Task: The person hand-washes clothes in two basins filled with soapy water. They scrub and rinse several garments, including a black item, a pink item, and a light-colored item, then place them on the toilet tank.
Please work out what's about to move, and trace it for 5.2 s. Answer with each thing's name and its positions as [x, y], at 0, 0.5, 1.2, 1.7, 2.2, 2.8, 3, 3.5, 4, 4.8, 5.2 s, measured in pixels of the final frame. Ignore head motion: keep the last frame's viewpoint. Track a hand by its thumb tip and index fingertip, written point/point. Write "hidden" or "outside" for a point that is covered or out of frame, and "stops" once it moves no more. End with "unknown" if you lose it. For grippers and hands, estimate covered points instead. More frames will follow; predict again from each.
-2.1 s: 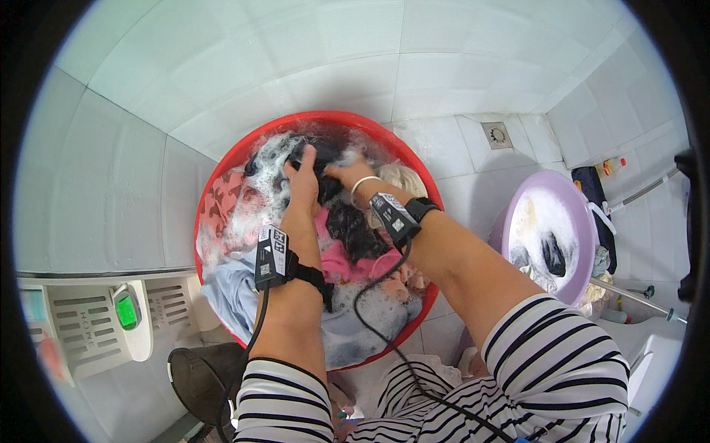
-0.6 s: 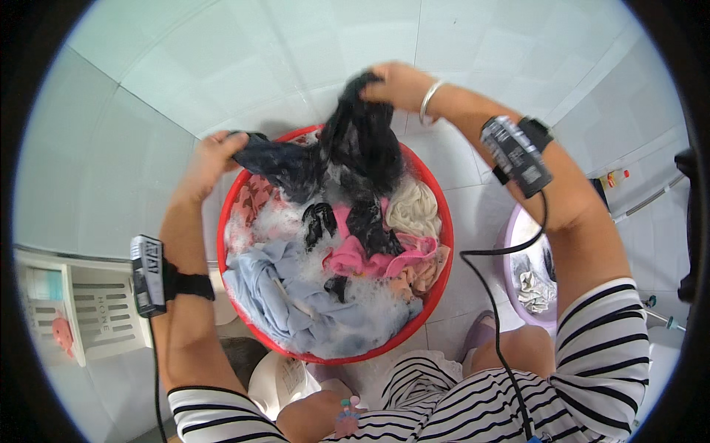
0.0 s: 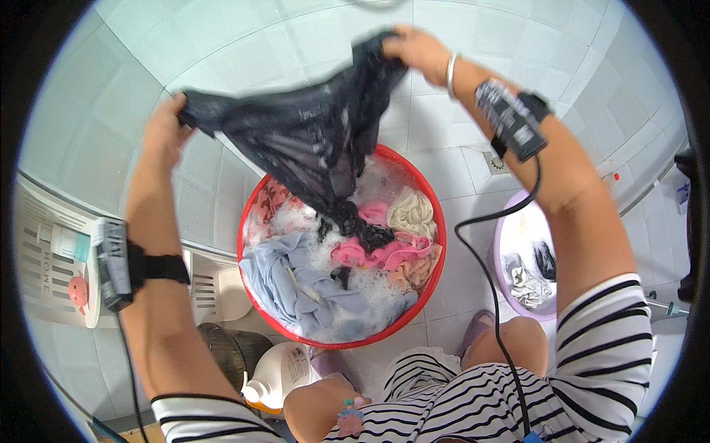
black garment: [311, 133] [334, 199] [344, 198] [346, 197] [341, 199] [337, 204] [339, 203] [315, 200] [262, 145] [360, 258] [362, 249]
left hand: [182, 96]/[188, 98] [314, 224]/[313, 198] [319, 232]/[315, 212] [322, 237]/[316, 217] [322, 244]/[316, 224] [312, 237]/[313, 222] [307, 232]/[307, 227] [233, 185]/[248, 193] [110, 122]/[139, 110] [349, 286]/[333, 262] [362, 288]/[358, 269]
right hand: [384, 51]/[380, 50] [384, 209]/[373, 198] [394, 34]/[402, 33] unknown

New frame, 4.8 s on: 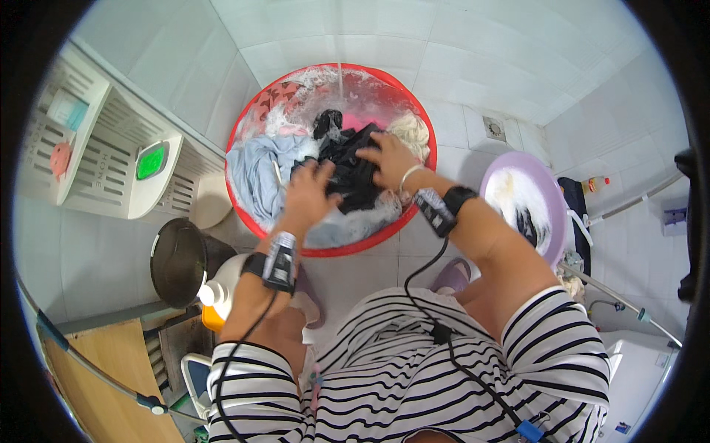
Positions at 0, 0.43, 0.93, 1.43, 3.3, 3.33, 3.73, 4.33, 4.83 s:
black garment: [349, 168] [350, 172] [354, 159] [332, 57] [371, 101] [372, 100] [364, 126] [376, 118] [387, 125]
left hand: [332, 195]/[321, 168] [342, 209]/[341, 191] [335, 185]/[333, 182] [337, 122]/[334, 109] [352, 74]/[369, 71] [358, 76]/[375, 74] [346, 110]/[373, 111] [352, 105]/[356, 100] [387, 131]/[395, 104]
right hand: [377, 170]/[362, 151] [372, 198]/[360, 186] [363, 156]/[367, 154] outside [365, 149]/[392, 110] [366, 143]/[390, 110] [381, 109]/[373, 100] [417, 106]/[393, 100] [396, 134]/[397, 125]

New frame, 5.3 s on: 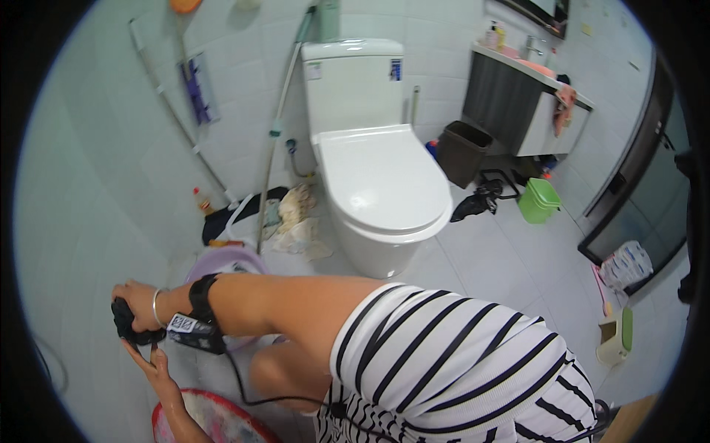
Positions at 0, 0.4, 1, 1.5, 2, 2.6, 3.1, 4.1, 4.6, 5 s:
black garment: [133, 323] [274, 253] [358, 163] stops
cream garment: [182, 405] [182, 405] [182, 405] [180, 409] [195, 402] [159, 440] [195, 420] [116, 432] [185, 422] [204, 418]
left hand: [157, 353]/[130, 342] [203, 382]/[188, 371] [230, 439]/[217, 428] outside outside outside/[157, 430] [187, 433]/[187, 436] unknown
right hand: [137, 326]/[118, 300] [279, 256]/[254, 240] [282, 136]/[288, 132] [207, 413]/[192, 413] [220, 417]/[219, 411] [140, 436]/[145, 439] [185, 393]/[181, 389] unknown

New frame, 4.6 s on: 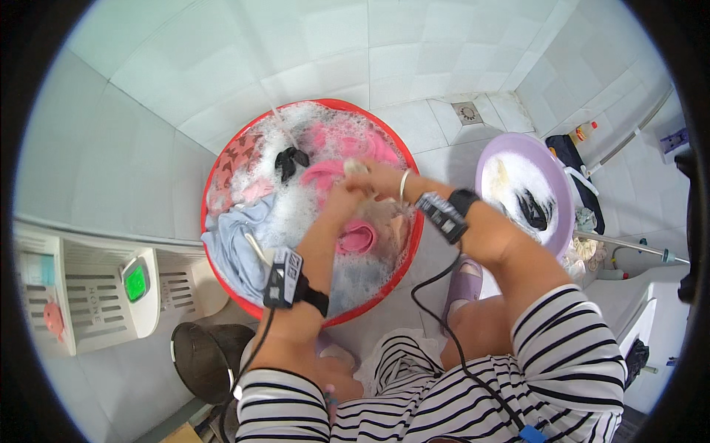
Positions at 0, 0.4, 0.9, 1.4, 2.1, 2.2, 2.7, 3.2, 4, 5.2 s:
cream garment: [357, 173] [367, 191] [341, 183] [348, 179] [364, 195] [356, 189] [348, 181] [342, 194] [348, 198] [344, 179]
left hand: [364, 187]/[364, 189] [333, 190]/[348, 191] [334, 174]/[348, 169] [370, 191]/[351, 161] [316, 181]/[339, 175] [319, 182]/[335, 179] [318, 181]/[315, 174] [320, 196]/[332, 201] [312, 192]/[317, 197] [318, 179]/[348, 178]
right hand: [349, 184]/[351, 183] [364, 176]/[368, 170] [333, 182]/[341, 186] [355, 170]/[350, 180] [306, 223]/[309, 218] [307, 211]/[314, 207] [370, 164]/[375, 161] [374, 198]/[375, 192] [372, 197]/[361, 186] [348, 151]/[343, 154]

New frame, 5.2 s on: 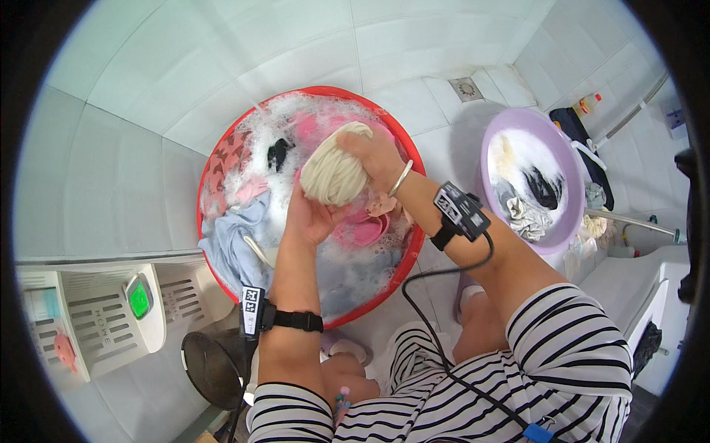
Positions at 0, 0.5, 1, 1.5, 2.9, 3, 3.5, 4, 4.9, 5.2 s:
cream garment: [334, 169] [336, 169] [360, 164] [665, 317] [653, 352] stops
pink garment: [349, 138] [349, 138] [349, 138] [349, 138] [342, 162] [338, 161] [348, 173] [347, 185] [209, 32] [319, 166]
left hand: [309, 171]/[341, 167] [312, 164]/[311, 151] [330, 172]/[329, 158] [346, 231]/[342, 213] [331, 198]/[328, 196] [325, 189]/[324, 192] [300, 170]/[316, 164] [326, 216]/[336, 197] unknown
right hand: [336, 139]/[332, 142] [338, 137]/[324, 136] [378, 165]/[376, 153] [677, 309]/[676, 304] [373, 173]/[374, 167] [360, 175]/[360, 170] [290, 190]/[299, 185] [378, 198]/[359, 184] unknown

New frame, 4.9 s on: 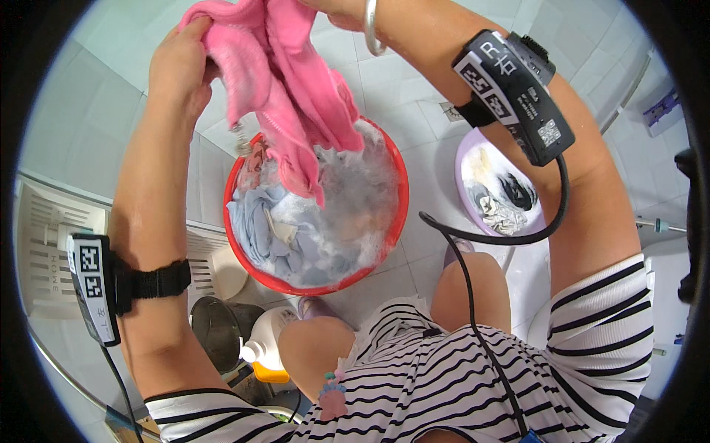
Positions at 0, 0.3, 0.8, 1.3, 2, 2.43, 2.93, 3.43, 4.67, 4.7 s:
pink garment: [277, 78] [328, 153] [363, 184] [346, 182] [357, 181] [336, 194] [371, 186] [374, 199] [371, 203] [366, 200]
left hand: [203, 16]/[217, 17] [305, 112]/[305, 114] [338, 209]/[352, 214] [325, 174]/[348, 157] [360, 197]/[365, 198] [307, 187]/[324, 168] [334, 178]/[341, 175] [315, 195]/[345, 189] stops
right hand: outside [306, 135]/[303, 107] [375, 202]/[367, 189] [350, 212]/[339, 198] [361, 192]/[363, 172] [351, 219]/[340, 208] [370, 164]/[376, 158] [361, 186]/[360, 172] [356, 185]/[353, 176] [351, 188]/[349, 179]

